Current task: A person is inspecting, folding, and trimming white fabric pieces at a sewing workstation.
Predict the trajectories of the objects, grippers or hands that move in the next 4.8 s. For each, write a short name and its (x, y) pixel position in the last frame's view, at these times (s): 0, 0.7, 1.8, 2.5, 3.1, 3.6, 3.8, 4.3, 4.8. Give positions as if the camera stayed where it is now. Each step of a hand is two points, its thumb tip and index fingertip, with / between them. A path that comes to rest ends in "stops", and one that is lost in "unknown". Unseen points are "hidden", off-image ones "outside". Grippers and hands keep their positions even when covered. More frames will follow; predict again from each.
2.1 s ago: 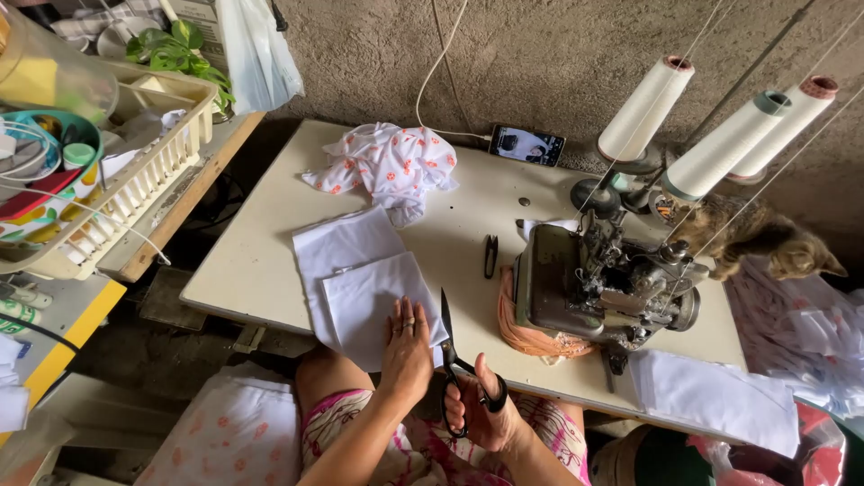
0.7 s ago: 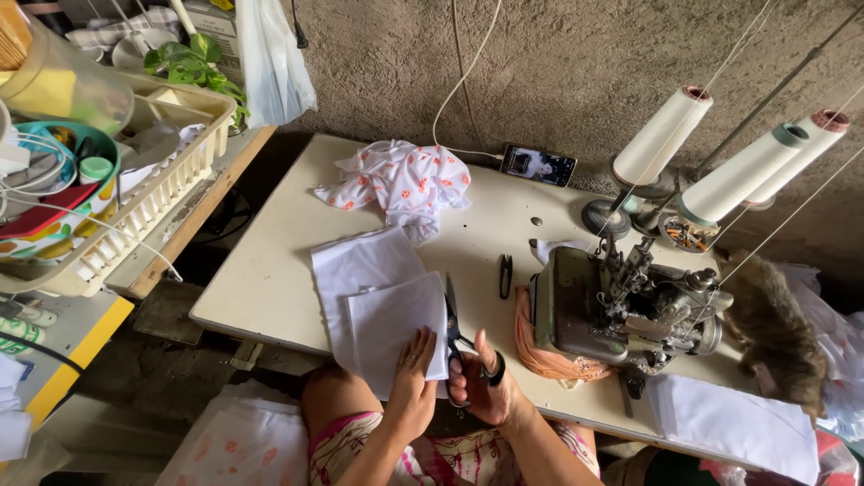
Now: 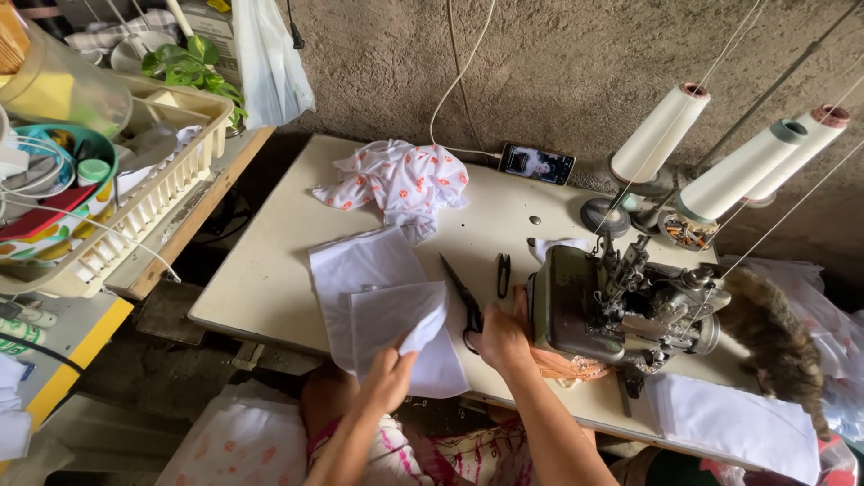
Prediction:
large black scissors: (471, 308) (470, 283) stops
white fabric piece: (402, 335) (407, 330) (414, 346) (410, 351) (407, 352) (398, 329) (400, 328) (404, 338) (397, 333)
left hand: (415, 350)/(421, 353) (367, 342)/(381, 310) (367, 327)/(357, 335) (375, 334)/(376, 311) (365, 339)/(369, 320) (348, 298)/(358, 300) (351, 296)/(361, 269) (425, 306)/(404, 277) (394, 365)/(378, 360)
right hand: (467, 333)/(489, 327) (471, 331)/(459, 320) (451, 309)/(464, 308) (439, 326)/(436, 308) (454, 332)/(454, 318) (427, 402)/(406, 384) (419, 382)/(410, 344) (413, 387)/(422, 335) (424, 347)/(437, 349)

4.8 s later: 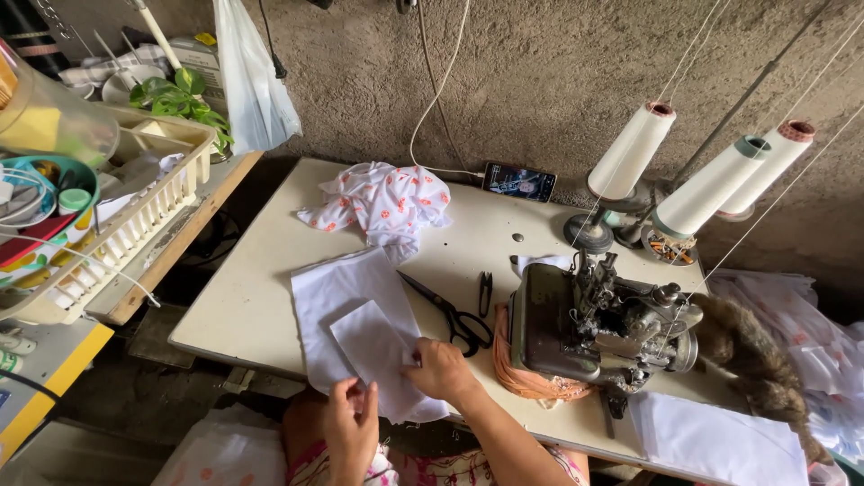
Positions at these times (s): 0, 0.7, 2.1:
white fabric piece: (379, 354) (391, 358) (404, 349)
left hand: (375, 386)/(361, 382) (370, 345)/(343, 349) (388, 348)/(369, 307)
right hand: (406, 368)/(420, 369) (408, 354)/(417, 342) (464, 352)/(462, 342)

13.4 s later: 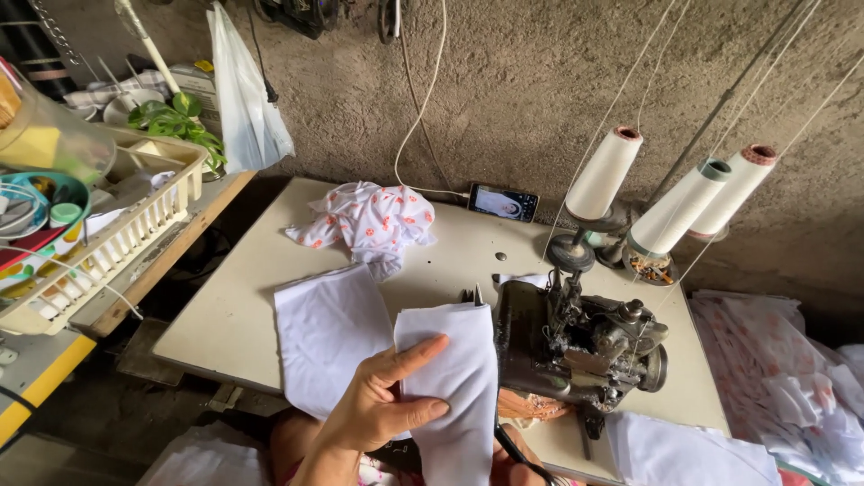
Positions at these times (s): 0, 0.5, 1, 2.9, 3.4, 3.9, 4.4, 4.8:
large black scissors: hidden (466, 393) (435, 318) (406, 312) stops
white fabric piece: (450, 385) (425, 398) (413, 388) (660, 441) (642, 431) stops
white fabric piece: (333, 337) (333, 337) (333, 337) (333, 337) (321, 347) (313, 323) (305, 360) (292, 402)
left hand: (442, 411)/(441, 344) (423, 414)/(430, 359) (414, 402)/(425, 363) (481, 418)/(489, 413) (356, 317)/(347, 297) (320, 300)/(287, 281) (328, 435)/(329, 431) outside/(324, 462)

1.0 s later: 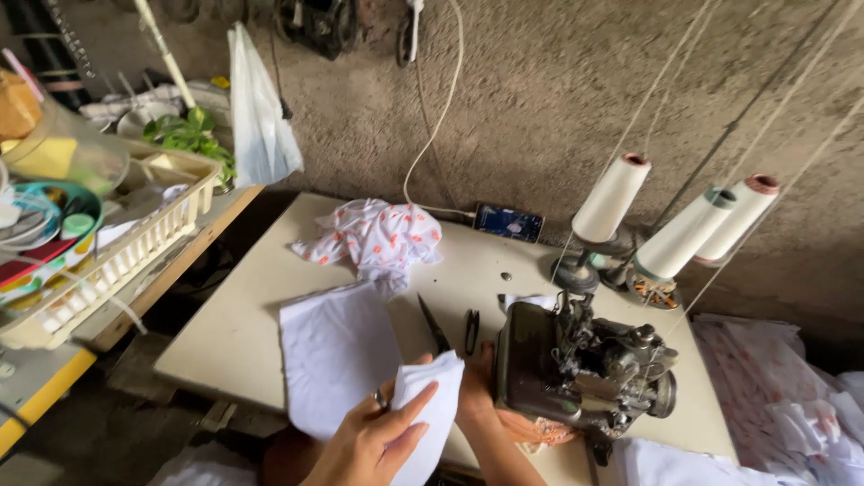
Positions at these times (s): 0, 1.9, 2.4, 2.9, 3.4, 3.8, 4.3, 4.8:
large black scissors: (440, 339) (414, 333) stops
white fabric piece: (425, 412) (665, 469) (647, 458) stops
white fabric piece: (340, 354) (340, 354) (330, 368) (324, 343) (316, 381) (307, 426) outside (239, 405)
left hand: (423, 426)/(435, 386) (485, 442)/(493, 437) (358, 335)/(349, 314) (324, 317)/(291, 298) (328, 457)/(328, 453) outside/(324, 485) (274, 378)/(276, 368) (302, 474)/(303, 450)
right hand: (441, 371)/(448, 356) (640, 464)/(661, 433) (372, 460)/(377, 404) (385, 468)/(380, 398) (416, 453)/(387, 422) (451, 477)/(420, 468) (444, 350)/(438, 343) (422, 429)/(412, 422)

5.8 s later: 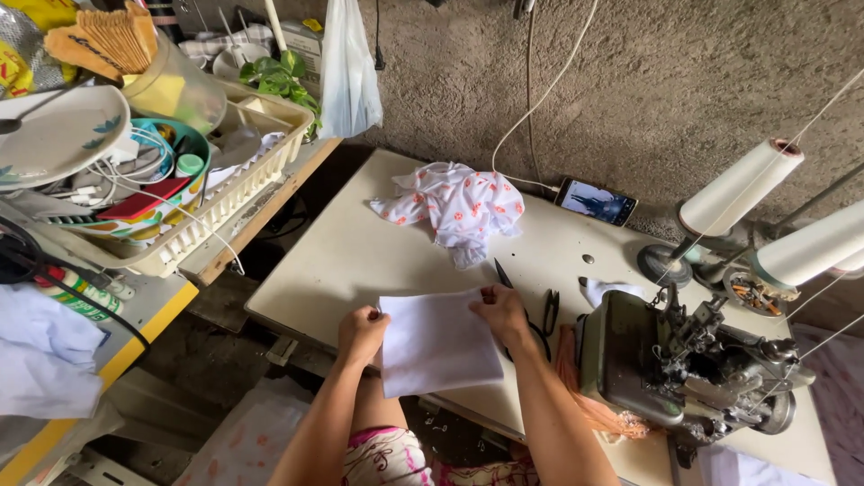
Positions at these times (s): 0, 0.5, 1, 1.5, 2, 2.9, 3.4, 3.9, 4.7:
large black scissors: (510, 294) (510, 294) (510, 294) (510, 294) (510, 294) (510, 294) (510, 294) (533, 362) (555, 458)
white fabric piece: (437, 342) (437, 344) (436, 341) (440, 342) (447, 328) (432, 327) stops
left hand: (389, 319)/(385, 321) (382, 322)/(380, 317) (435, 332)/(430, 313) (451, 312)/(434, 300) (404, 306)/(379, 299) (436, 318)/(416, 291) (442, 317)/(417, 289) (479, 360)/(474, 342) (472, 348)/(469, 349)
right hand: (467, 306)/(477, 296) (464, 305)/(485, 290) (432, 372)/(451, 326) (472, 362)/(494, 332) (488, 273)/(503, 241) (433, 302)/(443, 276) (476, 323)/(489, 304) (513, 391)/(533, 366) (552, 444)/outside

